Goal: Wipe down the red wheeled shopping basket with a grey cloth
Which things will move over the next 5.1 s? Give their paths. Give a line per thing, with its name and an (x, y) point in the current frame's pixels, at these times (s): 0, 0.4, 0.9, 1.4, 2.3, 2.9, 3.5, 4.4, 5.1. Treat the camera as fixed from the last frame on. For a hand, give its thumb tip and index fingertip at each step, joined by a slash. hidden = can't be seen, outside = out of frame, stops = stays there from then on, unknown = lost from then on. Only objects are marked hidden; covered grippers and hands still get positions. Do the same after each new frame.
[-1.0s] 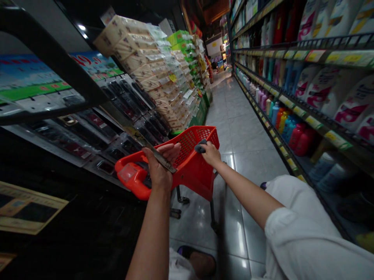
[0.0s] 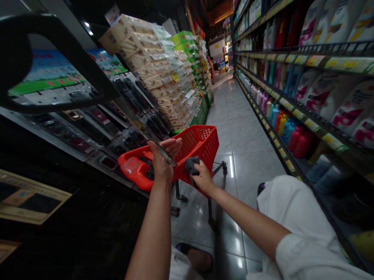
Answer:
red wheeled shopping basket: (186, 156) (188, 155) (188, 154) (188, 157) (179, 162) (172, 171) (167, 178) stops
grey cloth: (191, 165) (207, 155) (196, 167) (183, 167) (181, 170) (173, 152) (150, 106) (24, 21) (111, 78)
left hand: (147, 140)/(174, 142) (146, 140)/(173, 143) (146, 140)/(173, 143) (142, 142)/(172, 143) (150, 144)/(175, 147) (135, 146)/(162, 140) (154, 157)/(156, 142) (149, 154)/(161, 147) (150, 154)/(162, 145)
right hand: (191, 174)/(185, 167) (207, 163)/(205, 152) (195, 174)/(189, 168) (182, 179)/(177, 164) (187, 184)/(171, 175) (178, 162)/(159, 156) (153, 120)/(134, 94) (56, 45)/(10, 23) (123, 93)/(87, 77)

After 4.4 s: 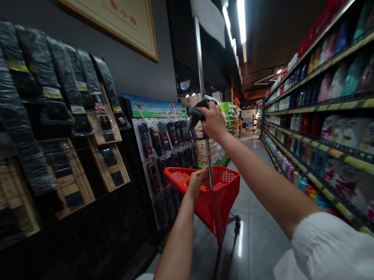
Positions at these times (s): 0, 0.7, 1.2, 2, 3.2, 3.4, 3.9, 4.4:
red wheeled shopping basket: (209, 191) (210, 190) (210, 190) (208, 187) (217, 182) stops
grey cloth: (199, 110) (213, 130) (211, 167) (222, 189) (241, 190) (241, 188) (244, 184) (252, 177)
left hand: (208, 170)/(212, 169) (208, 170)/(212, 168) (197, 164)/(211, 170) (200, 174)/(201, 181) (223, 177)/(222, 181) (206, 172)/(205, 172) (205, 172)/(202, 174) (215, 175)/(214, 174)
right hand: (203, 117)/(195, 110) (213, 136)/(205, 128) (214, 174)/(205, 165) (222, 200)/(217, 184) (240, 193)/(236, 182) (240, 192)/(236, 181) (241, 190)/(239, 177) (251, 186)/(246, 173)

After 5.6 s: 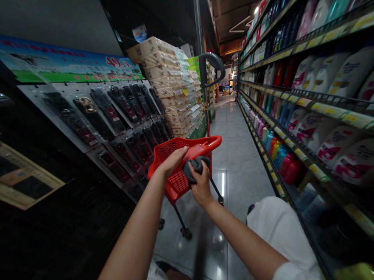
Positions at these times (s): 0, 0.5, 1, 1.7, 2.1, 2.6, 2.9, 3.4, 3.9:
red wheeled shopping basket: (180, 163) (181, 165) (180, 166) (183, 166) (185, 161) stops
grey cloth: (195, 166) (196, 163) (189, 150) (208, 146) (223, 143) (213, 162) (212, 177) (215, 189) (230, 213)
left hand: (190, 147)/(193, 149) (186, 143)/(194, 148) (177, 138)/(191, 146) (187, 147)/(192, 153) (197, 158)/(193, 151) (193, 169)/(187, 153) (189, 169)/(184, 154) (216, 197)/(218, 180) (238, 205)/(235, 202)
right hand: (197, 177)/(191, 161) (197, 175)/(185, 162) (193, 155)/(187, 154) (210, 156)/(201, 147) (224, 141)/(222, 134) (212, 159)/(212, 154) (211, 175)/(211, 171) (209, 182)/(208, 180) (323, 181)/(316, 182)

